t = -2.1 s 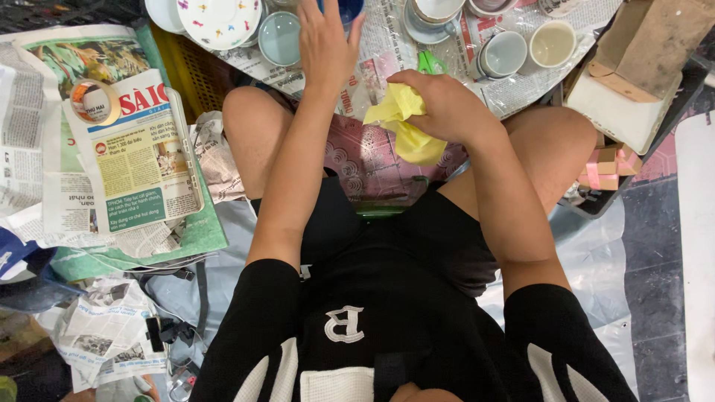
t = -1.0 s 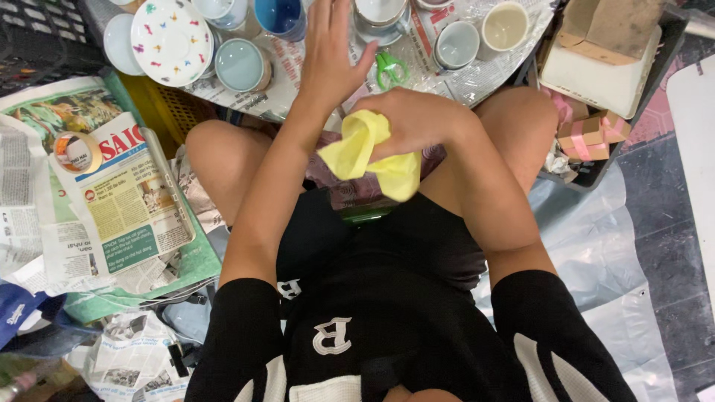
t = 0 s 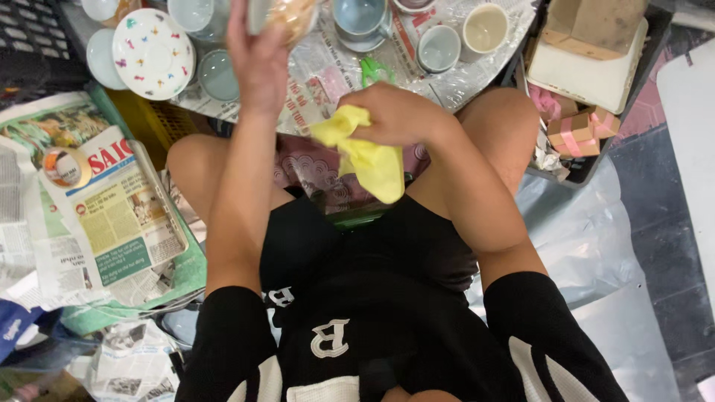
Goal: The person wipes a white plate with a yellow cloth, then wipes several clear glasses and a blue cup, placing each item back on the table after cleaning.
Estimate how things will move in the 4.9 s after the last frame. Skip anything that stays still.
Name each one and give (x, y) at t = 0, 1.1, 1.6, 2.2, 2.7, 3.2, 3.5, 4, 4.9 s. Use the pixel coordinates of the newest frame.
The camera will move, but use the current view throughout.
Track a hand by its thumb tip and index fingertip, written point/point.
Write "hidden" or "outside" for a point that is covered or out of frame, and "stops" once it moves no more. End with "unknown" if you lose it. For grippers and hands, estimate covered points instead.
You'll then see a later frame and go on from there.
yellow cloth: (364, 154) (341, 105) (354, 114) (369, 116) (351, 113) (361, 113) (368, 108) (408, 53) (361, 70)
brown patterned cup with white interior: (285, 16) (304, 125) (297, 126) (307, 135) (314, 119) (322, 119) (312, 120) (275, 95) (305, 108)
left hand: (275, 29)/outside (301, 100)/(324, 87) (316, 135)/(320, 96) (334, 160)/(326, 97) (306, 91)/(345, 92) (324, 108)/(349, 97) (330, 132)/(330, 81) (263, 100)/(283, 60) (290, 86)/(322, 77)
right hand: (349, 135)/(342, 120) (339, 137)/(319, 124) (328, 127)/(320, 114) (344, 114)/(333, 110) (341, 133)/(333, 120) (347, 135)/(335, 122) (344, 114)/(335, 100) (447, 34)/(447, 15) (375, 82)/(367, 55)

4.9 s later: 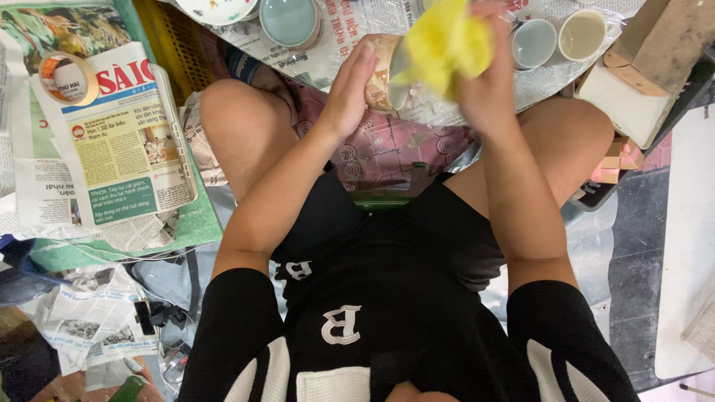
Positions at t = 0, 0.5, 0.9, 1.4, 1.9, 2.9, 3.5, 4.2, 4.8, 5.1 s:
yellow cloth: (447, 47) (407, 93) (431, 106) (435, 96) (417, 101) (415, 102) (436, 86) (417, 102) (428, 93) (429, 94)
brown patterned cup with white interior: (384, 74) (386, 86) (406, 95) (416, 75) (401, 88) (398, 88) (410, 87) (400, 89) (404, 90) (406, 92)
left hand: (366, 47)/(396, 45) (370, 65)/(407, 52) (417, 137)/(418, 55) (383, 92)/(405, 47) (393, 101)/(404, 62) (388, 86)/(398, 89) (401, 133)/(417, 40) (391, 90)/(398, 83) (396, 133)/(410, 50) (395, 139)/(418, 52)
right hand: (455, 62)/(461, 31) (393, 118)/(389, 96) (407, 102)/(393, 87) (406, 99)/(400, 78) (389, 109)/(385, 92) (393, 118)/(387, 102) (413, 84)/(396, 71) (395, 110)/(387, 97) (401, 97)/(388, 76) (407, 89)/(393, 70)

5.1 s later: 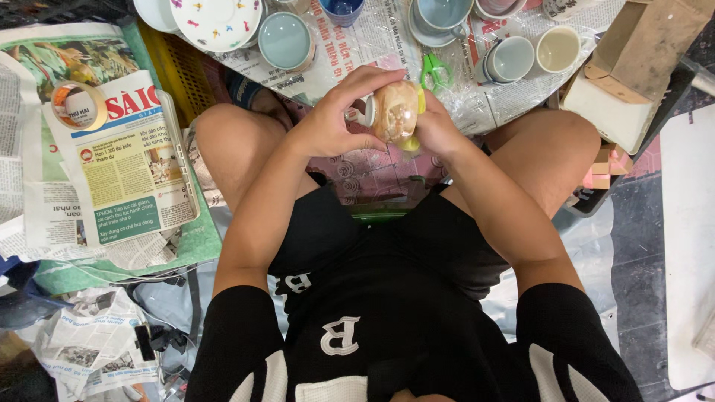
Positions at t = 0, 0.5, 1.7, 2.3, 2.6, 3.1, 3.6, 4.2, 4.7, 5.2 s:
yellow cloth: (418, 112) (407, 115) (410, 117) (488, 45) (368, 109) (519, 33) (402, 112) (412, 108) (413, 94) (479, 36)
brown patterned cup with white interior: (393, 111) (389, 104) (387, 103) (371, 72) (372, 75) (375, 79) (383, 97) (388, 101) (380, 89) (366, 82)
left hand: (386, 155)/(402, 74) (379, 101)/(391, 81) (386, 144)/(397, 66) (373, 98)/(367, 36) (373, 104)/(372, 46) (353, 88)/(371, 50) (375, 114)/(386, 62) (387, 139)/(399, 72) (383, 122)/(379, 60) (367, 111)/(362, 52)
right hand: (397, 108)/(383, 90) (378, 122)/(375, 111) (398, 87)/(384, 75) (528, 53)/(519, 32) (370, 135)/(380, 97) (527, 41)/(556, 22) (385, 119)/(379, 86) (388, 108)/(380, 93) (406, 87)/(395, 70) (507, 17)/outside

